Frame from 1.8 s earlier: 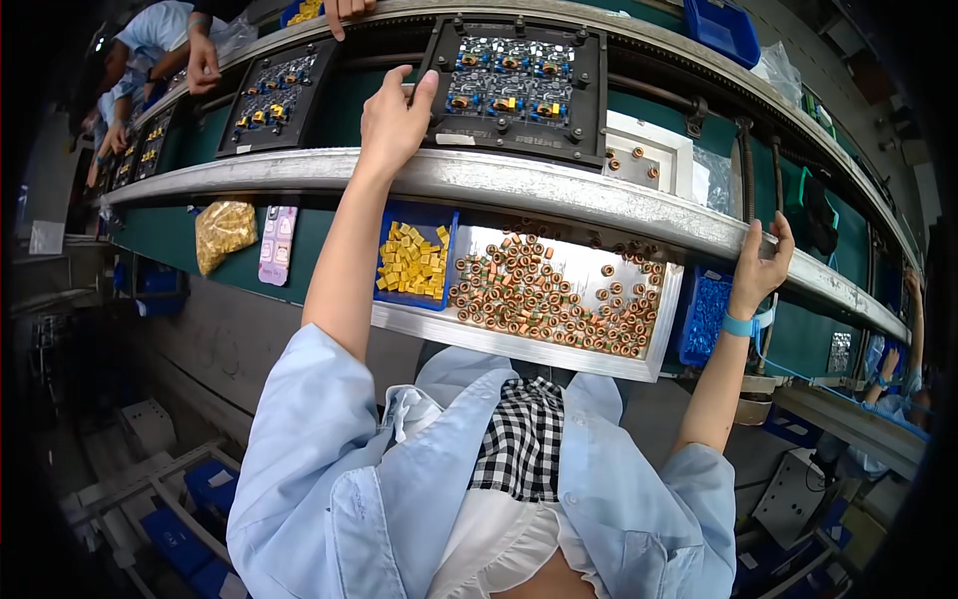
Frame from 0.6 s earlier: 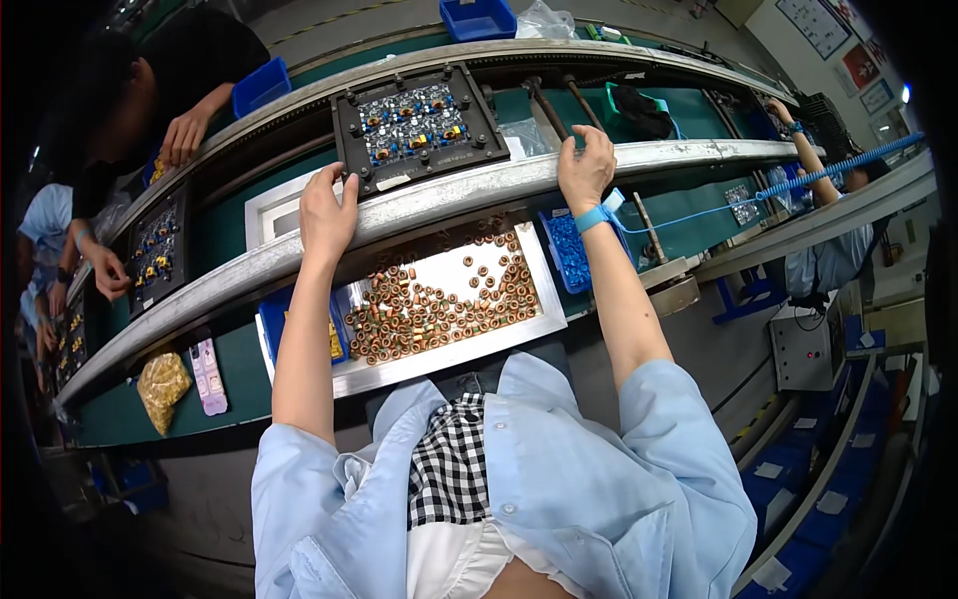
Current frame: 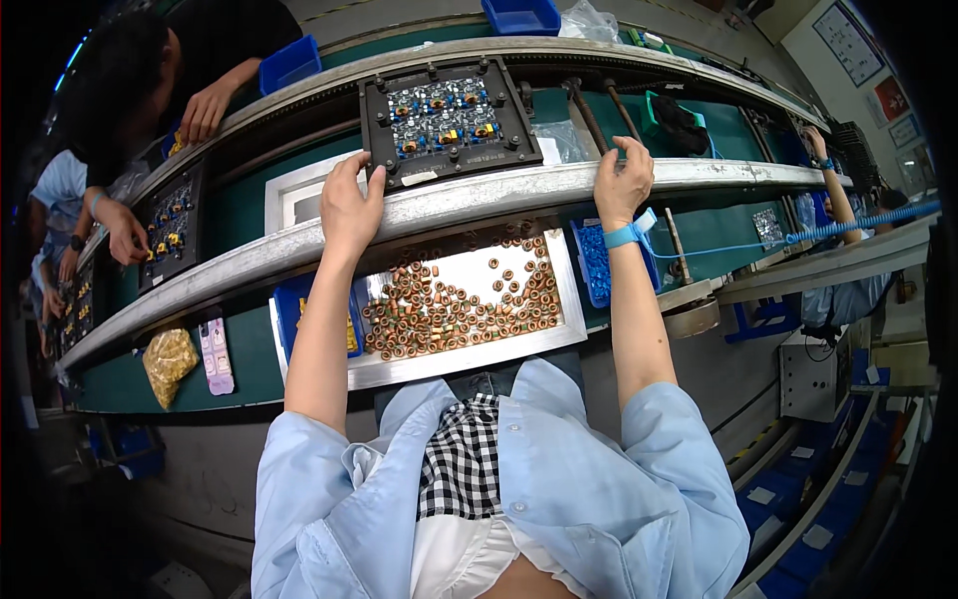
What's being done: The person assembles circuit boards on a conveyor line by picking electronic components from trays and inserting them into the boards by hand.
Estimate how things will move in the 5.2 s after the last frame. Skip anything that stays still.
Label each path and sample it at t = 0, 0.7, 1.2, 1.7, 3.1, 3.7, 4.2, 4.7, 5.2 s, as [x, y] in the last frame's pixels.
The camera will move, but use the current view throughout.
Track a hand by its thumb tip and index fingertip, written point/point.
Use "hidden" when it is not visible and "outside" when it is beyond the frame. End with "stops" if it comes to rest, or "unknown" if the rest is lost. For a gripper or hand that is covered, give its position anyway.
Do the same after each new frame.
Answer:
yellow box capacitor: hidden hidden hidden hidden [402, 139] [425, 141] [416, 146] [412, 147] [406, 149]
left hand: [377, 173]/[366, 159] [326, 205]/[321, 183] [334, 311]/[330, 302] [339, 306]/[336, 301] [413, 140]/[414, 134] [426, 139]/[426, 135] [418, 140]/[408, 136] [413, 145]/[402, 140] [408, 146]/[400, 146]

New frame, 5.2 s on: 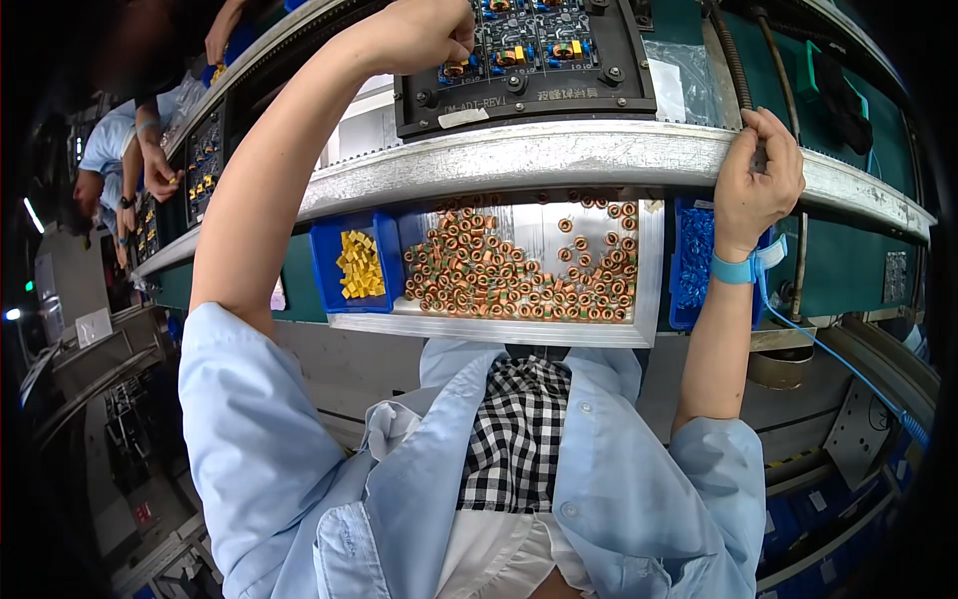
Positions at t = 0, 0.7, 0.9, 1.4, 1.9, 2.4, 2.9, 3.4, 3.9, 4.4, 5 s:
left hand: [458, 60]/[449, 59] [446, 60]/[445, 53] [436, 64]/[438, 59] [440, 61]/[456, 50] [424, 72]/[425, 65] [410, 60]/[407, 52] [382, 245]/[380, 233] [396, 244]/[393, 231] [385, 231]/[389, 224] [378, 231]/[380, 221] [383, 228]/[386, 206]
right hand: [747, 129]/[741, 112] [746, 127]/[740, 112] [745, 130]/[738, 112] [759, 134]/[755, 114] [732, 133]/[733, 120] [744, 124]/[736, 109] [756, 124]/[745, 108] [770, 130]/[764, 111] [765, 118]/[760, 100] [763, 128]/[762, 110] [388, 237]/[365, 218]

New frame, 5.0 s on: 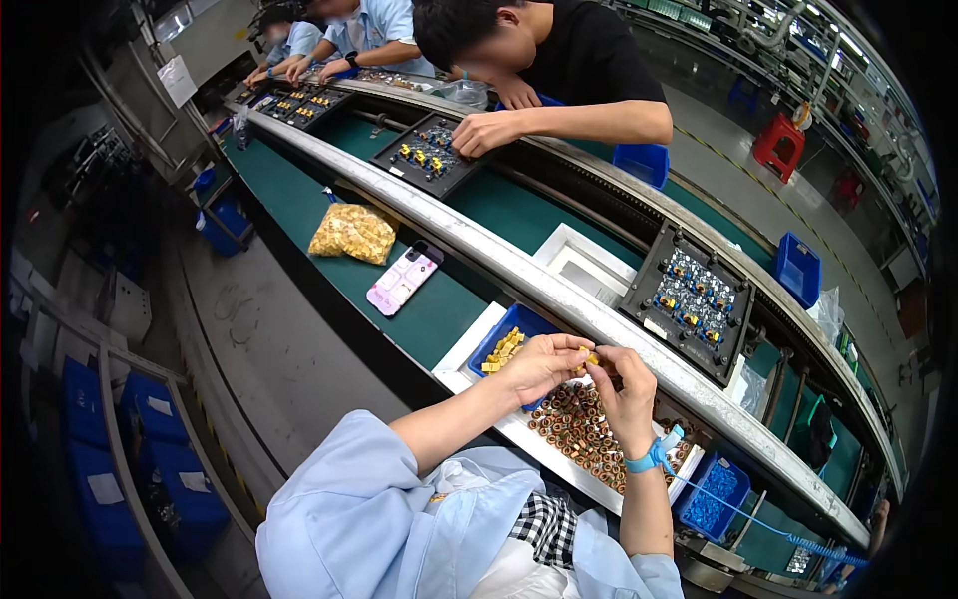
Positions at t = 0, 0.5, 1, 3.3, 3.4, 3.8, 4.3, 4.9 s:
yellow box capacitor: [590, 356] [644, 360] hidden [716, 306] [716, 305] [716, 305] [712, 302] [712, 296]
yellow box capacitor: hidden [598, 378] hidden [631, 374] [629, 375] [631, 376] [627, 381] [641, 338]
left hand: [580, 357]/[588, 347] [601, 363]/[607, 358] [622, 394]/[621, 400] [617, 373]/[624, 375] [616, 373]/[623, 375] [616, 375]/[624, 377] [616, 377]/[624, 379] [633, 340]/[638, 334]
right hand: [598, 369]/[603, 348] [640, 367]/[642, 360] [629, 403]/[629, 395] [721, 305]/[724, 304] [721, 307]/[724, 303] [722, 305]/[725, 301] [720, 304]/[721, 300] [650, 339]/[654, 317]

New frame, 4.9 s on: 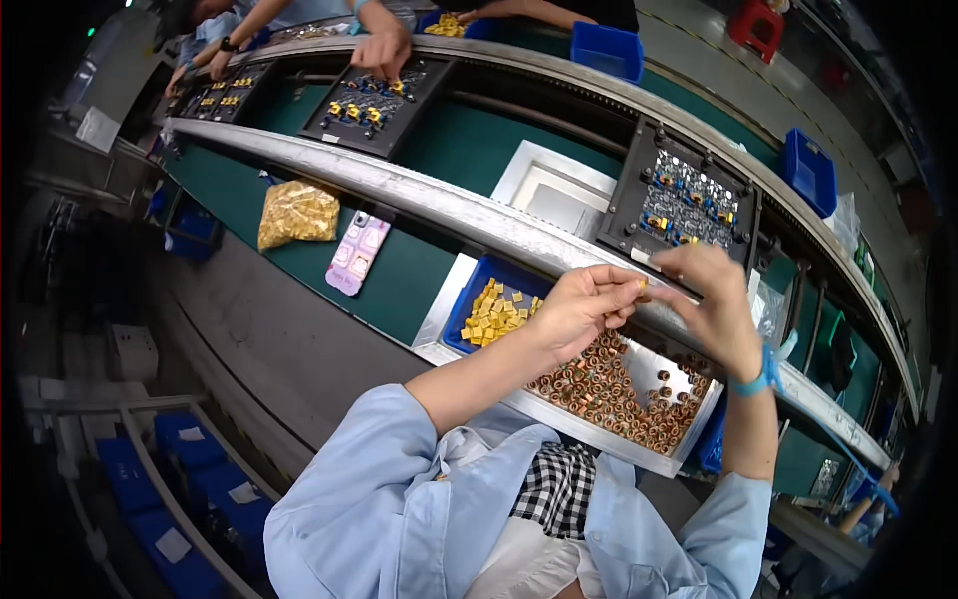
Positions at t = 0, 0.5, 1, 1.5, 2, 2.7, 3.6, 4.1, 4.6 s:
yellow box capacitor: [642, 285] [656, 268] [710, 200] [705, 201] [701, 198] hidden [696, 201] stops
yellow box capacitor: [624, 331] [625, 303] [627, 311] [620, 309] [617, 309] [616, 314] [634, 256] [666, 173] [660, 171]
left hand: [632, 288]/[638, 277] [614, 278]/[622, 269] [602, 315]/[615, 305] [598, 311]/[612, 303] [593, 312]/[608, 304] [593, 314]/[605, 306] [598, 255]/[610, 256] [594, 250]/[612, 252] unknown
right hand: [653, 289]/[656, 263] [648, 281]/[646, 267] [704, 200]/[706, 192] [702, 198]/[705, 201] [697, 200]/[701, 196] [696, 195]/[697, 193] [628, 260]/[625, 243] [665, 169]/[670, 170] [661, 172]/[667, 170]

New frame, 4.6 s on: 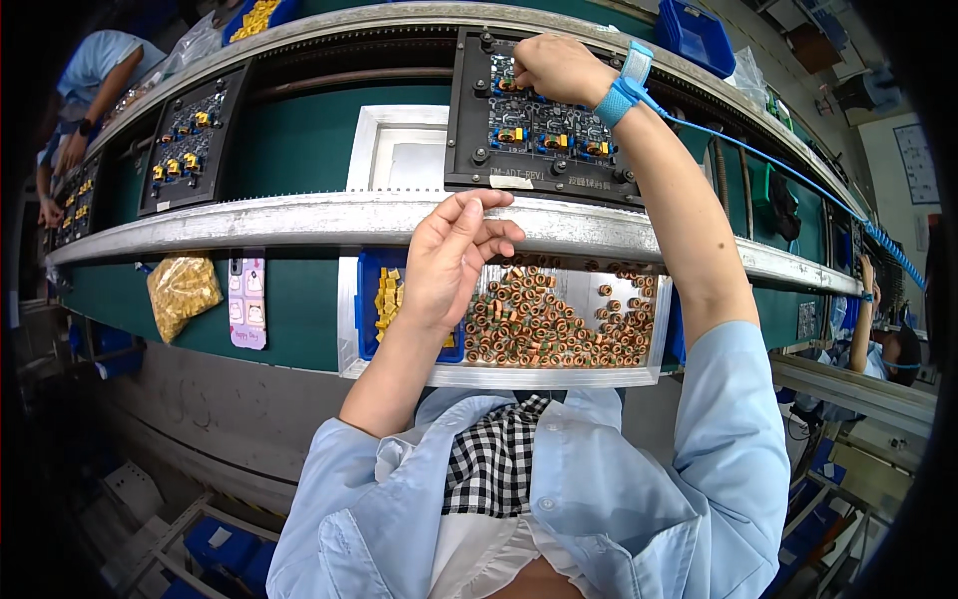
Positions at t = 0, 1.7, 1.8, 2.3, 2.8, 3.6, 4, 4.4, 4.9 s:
black pallet of circuit boards: [548, 117] [548, 117] [548, 117] [548, 117] [482, 97] stops
black pallet of circuit boards: hidden hidden hidden hidden hidden hidden [828, 216] [824, 224] [805, 210]
yellow box capacitor: [515, 82] [507, 85] [504, 83] [529, 101] [529, 101] hidden hidden hidden hidden
right hand: [523, 78]/[529, 73] [527, 83]/[527, 77] [528, 85]/[526, 79] [652, 115]/[661, 126] [590, 147]/[589, 149] [807, 237]/[807, 236] [806, 240]/[818, 237] [810, 250]/[812, 248] [789, 232]/[790, 232]

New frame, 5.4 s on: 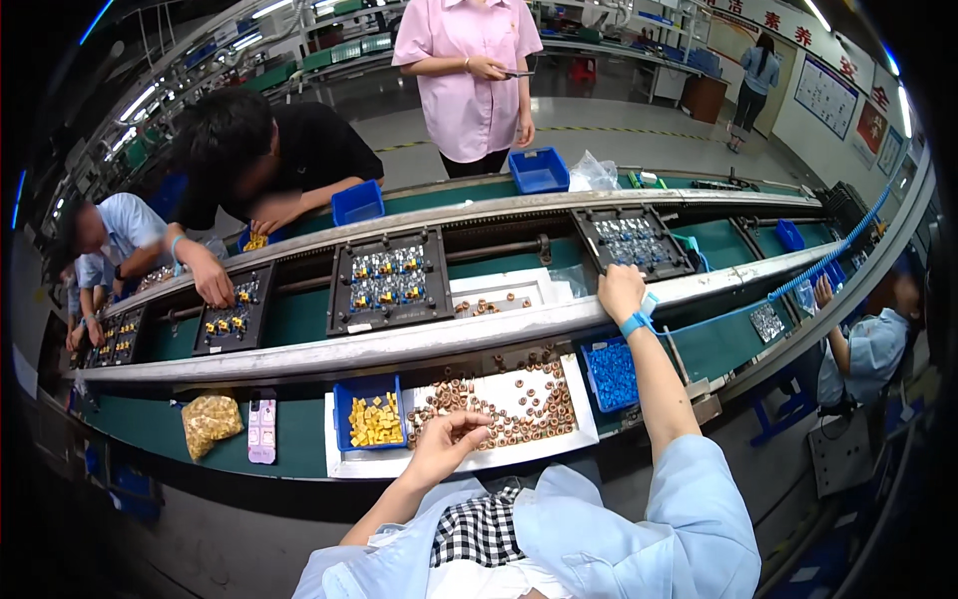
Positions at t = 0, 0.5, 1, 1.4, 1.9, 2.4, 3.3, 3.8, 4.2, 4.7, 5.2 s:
black pallet of circuit boards: [632, 244] [565, 252] stops
small blue disc capacitor: hidden hidden hidden hidden hidden hidden hidden hidden [603, 272] [600, 230] [595, 236]
left hand: [485, 430]/[491, 420] [518, 433]/[525, 428] [615, 384]/[615, 377] [612, 391]/[612, 389] [614, 391]/[613, 392] [618, 397]/[619, 394] [572, 290]/[576, 286] [528, 267]/[527, 265] [530, 272]/[531, 268] [532, 257]/[533, 255] [528, 256]/[528, 257]
right hand: [603, 277]/[612, 280] [540, 298]/[544, 290] [625, 372]/[625, 369] [627, 370]/[627, 371] [628, 366]/[626, 365] [582, 245]/[581, 243] [630, 384]/[630, 382] [625, 320]/[623, 314] [609, 274]/[605, 269] [597, 234]/[594, 235] [595, 238]/[597, 245]

